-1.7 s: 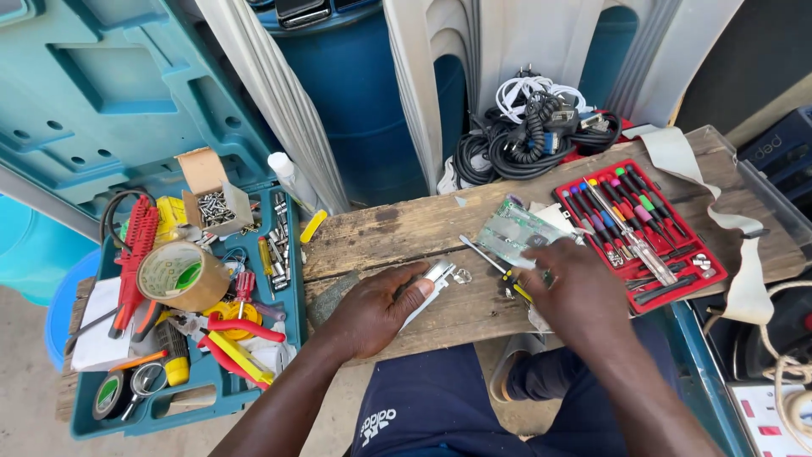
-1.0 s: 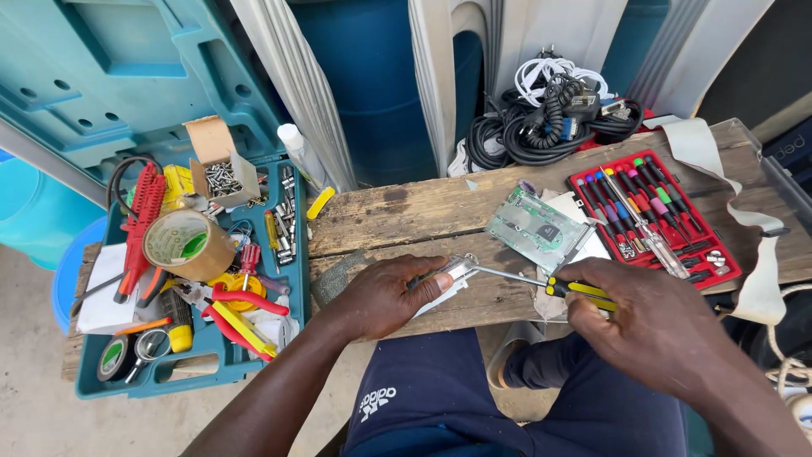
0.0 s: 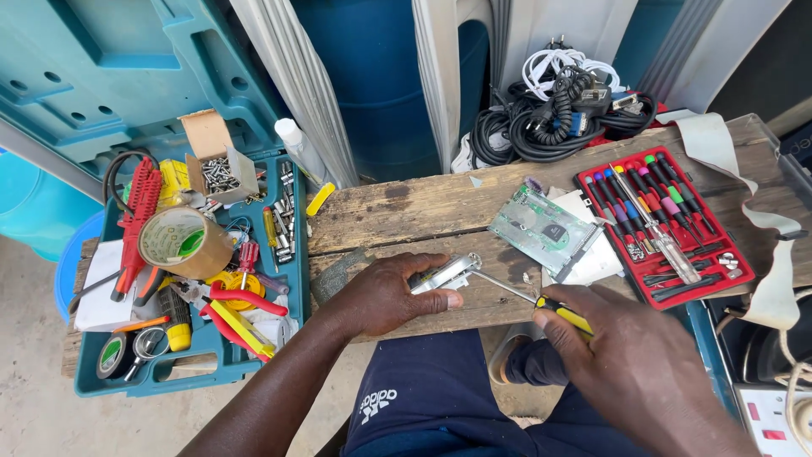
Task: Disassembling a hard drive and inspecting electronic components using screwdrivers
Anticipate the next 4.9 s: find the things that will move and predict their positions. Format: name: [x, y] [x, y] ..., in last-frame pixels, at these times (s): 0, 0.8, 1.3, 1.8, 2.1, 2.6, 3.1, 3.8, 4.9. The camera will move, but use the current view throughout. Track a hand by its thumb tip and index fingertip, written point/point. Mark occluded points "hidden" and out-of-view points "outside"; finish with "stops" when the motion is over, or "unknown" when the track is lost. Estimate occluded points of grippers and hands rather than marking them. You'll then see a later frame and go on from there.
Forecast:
silver hard drive: [439, 277] [431, 287] [436, 291] [432, 291] [437, 297] [444, 295] [436, 298] [433, 269] [422, 237]
yellow and black screwdriver: [543, 303] [577, 325] [553, 311] [549, 299] [545, 303] [507, 335] [519, 319] [491, 331] [461, 303]
left hand: [457, 299]/[450, 256] [442, 312]/[454, 264] [439, 322]/[454, 275] [420, 319]/[441, 272] [428, 325]/[454, 279] [438, 316]/[457, 285] [424, 321]/[444, 289] [445, 274]/[420, 233] [439, 287]/[393, 189]
right hand: [545, 319]/[548, 286] [579, 338]/[574, 318] [558, 316]/[552, 307] [559, 291]/[540, 297] [560, 304]/[544, 309] [514, 336]/[497, 340] [530, 325]/[512, 314] [502, 345]/[482, 312] [466, 321]/[455, 288]

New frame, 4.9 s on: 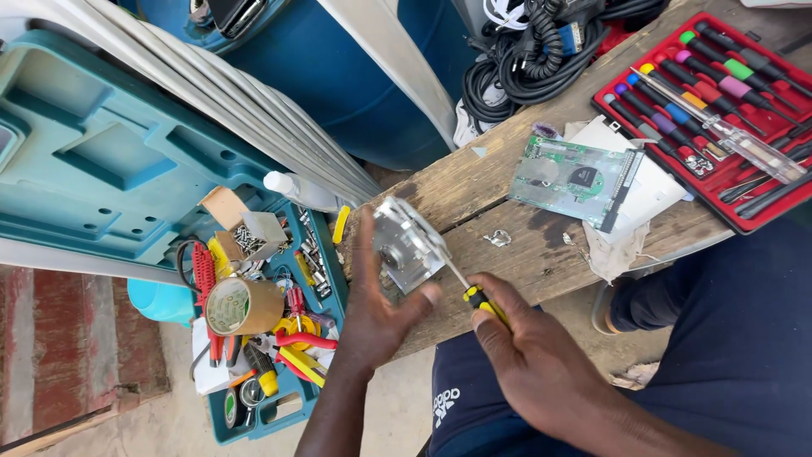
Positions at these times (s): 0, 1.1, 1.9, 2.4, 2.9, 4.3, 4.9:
silver hard drive: [406, 244] [441, 221] [442, 210] [446, 208] [442, 212] [438, 201] [431, 195]
yellow and black screwdriver: [475, 294] [501, 227] [505, 234] [510, 230] hidden [460, 230] [518, 159]
left hand: [437, 289]/[364, 206] [468, 236]/[450, 192] [460, 217]/[451, 192] [466, 220]/[451, 199] [459, 215]/[450, 197] [453, 209]/[439, 193] [445, 193]/[437, 186]
right hand: [480, 314]/[468, 279] [511, 232]/[512, 229] [515, 239]/[508, 227] [520, 236]/[514, 244] [482, 216]/[503, 233] [468, 269]/[469, 223] [531, 137]/[512, 150]

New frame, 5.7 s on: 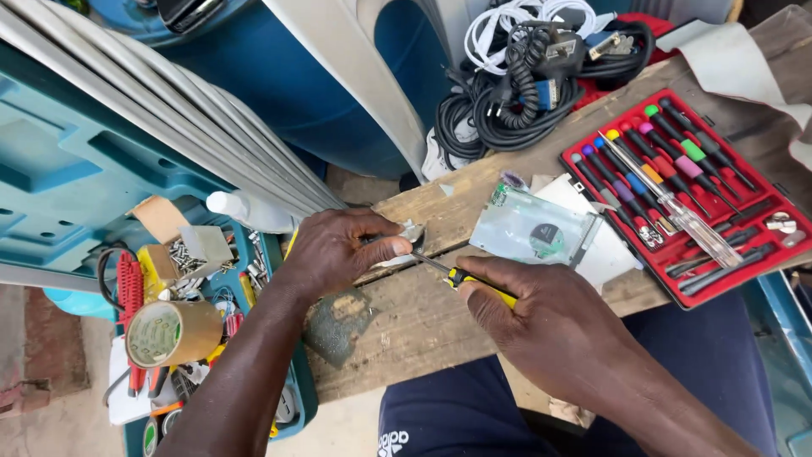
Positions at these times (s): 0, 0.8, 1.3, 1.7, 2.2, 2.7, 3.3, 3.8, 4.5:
silver hard drive: [396, 244] [397, 249] [398, 248] [394, 247] [396, 245] [400, 250] [397, 247] [399, 246] [380, 235]
yellow and black screwdriver: [457, 277] [475, 303] [472, 293] [473, 334] [434, 257] [397, 267] [411, 268] [410, 270] [413, 257]
left hand: [407, 246]/[402, 234] [396, 222]/[380, 250] [392, 220]/[379, 249] [388, 222]/[371, 248] [387, 217]/[372, 252] [392, 220]/[376, 245] [388, 214]/[373, 247] [389, 211]/[373, 246] [368, 256]/[380, 227]
right hand: [468, 291]/[454, 267] [488, 327]/[479, 284] [489, 314]/[468, 280] [500, 337]/[477, 328] [441, 248]/[448, 259] [402, 256]/[442, 288] [416, 269]/[421, 254] [415, 292]/[425, 263] [417, 275]/[432, 251]

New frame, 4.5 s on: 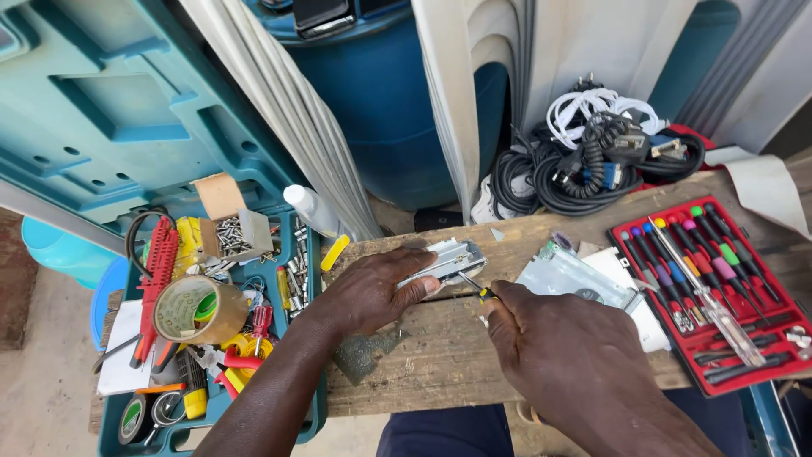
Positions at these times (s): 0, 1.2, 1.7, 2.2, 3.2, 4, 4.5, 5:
silver hard drive: [441, 264] [454, 270] [447, 271] [446, 266] [447, 274] [441, 298] [430, 267] [436, 284]
yellow and black screwdriver: [485, 293] [487, 318] [479, 320] [480, 322] [581, 296] [565, 327] [567, 311] [560, 330]
left hand: [433, 282]/[436, 256] [452, 275]/[441, 262] [446, 268]/[441, 268] [447, 272]/[431, 279] [445, 284]/[444, 266] [429, 284]/[440, 283] [420, 239]/[424, 247] [452, 239]/[439, 245]
right hand: [492, 311]/[499, 291] [490, 344]/[499, 306] [485, 338]/[489, 305] [486, 342]/[490, 308] [598, 304]/[591, 290] [593, 325]/[573, 325] [584, 323]/[573, 316] [592, 341]/[572, 331]

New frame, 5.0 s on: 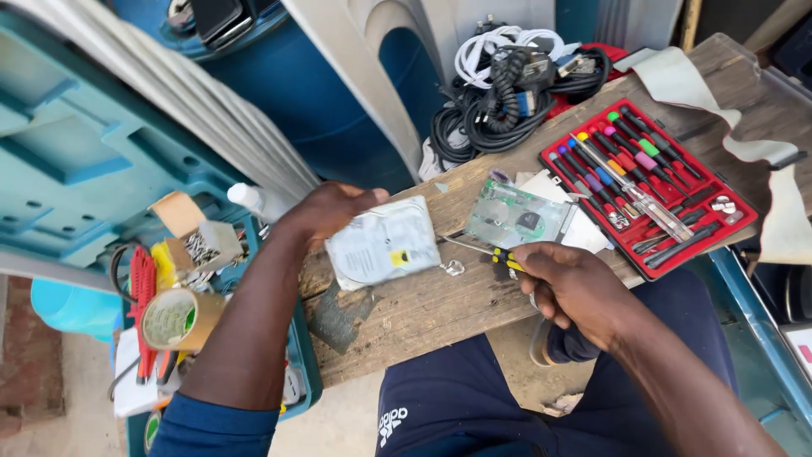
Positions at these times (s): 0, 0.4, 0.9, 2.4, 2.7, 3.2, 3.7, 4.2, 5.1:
silver hard drive: [383, 242] [385, 273] [400, 284] [415, 270] [415, 269] [409, 271] stops
yellow and black screwdriver: [500, 255] [525, 287] [527, 328] [501, 326] [501, 325] [501, 325] [494, 326] [491, 328] [488, 317]
left hand: [384, 197]/[379, 208] [377, 223]/[378, 240] [399, 255]/[398, 258] [403, 260]/[406, 232] [400, 254]/[402, 232] [383, 254]/[391, 233] stops
right hand: [527, 256]/[513, 255] [554, 284]/[525, 280] [551, 330]/[531, 332] [502, 336]/[495, 309] [502, 336]/[494, 311] [503, 340]/[498, 309] [495, 335]/[491, 307] [494, 337]/[488, 308] [496, 328]/[488, 298]

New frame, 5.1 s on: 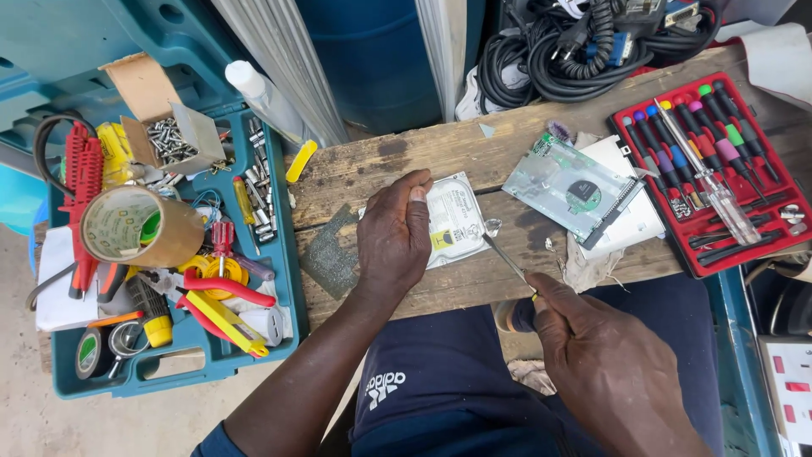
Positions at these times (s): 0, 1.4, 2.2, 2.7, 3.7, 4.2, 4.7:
silver hard drive: [443, 222] [449, 224] [449, 224] [433, 226] [421, 212] [441, 210] [439, 211]
yellow and black screwdriver: [533, 292] [547, 273] [483, 304] [553, 289] [531, 272] stops
left hand: [418, 193]/[425, 172] [421, 194]/[427, 174] [419, 196]/[427, 180] [396, 182]/[415, 168] [467, 240]/[455, 244] [457, 236]/[448, 238] [471, 235]/[449, 248]
right hand: [544, 306]/[532, 271] [553, 285]/[529, 259] [494, 327]/[482, 294] [562, 302]/[545, 274] [523, 281]/[524, 257] stops

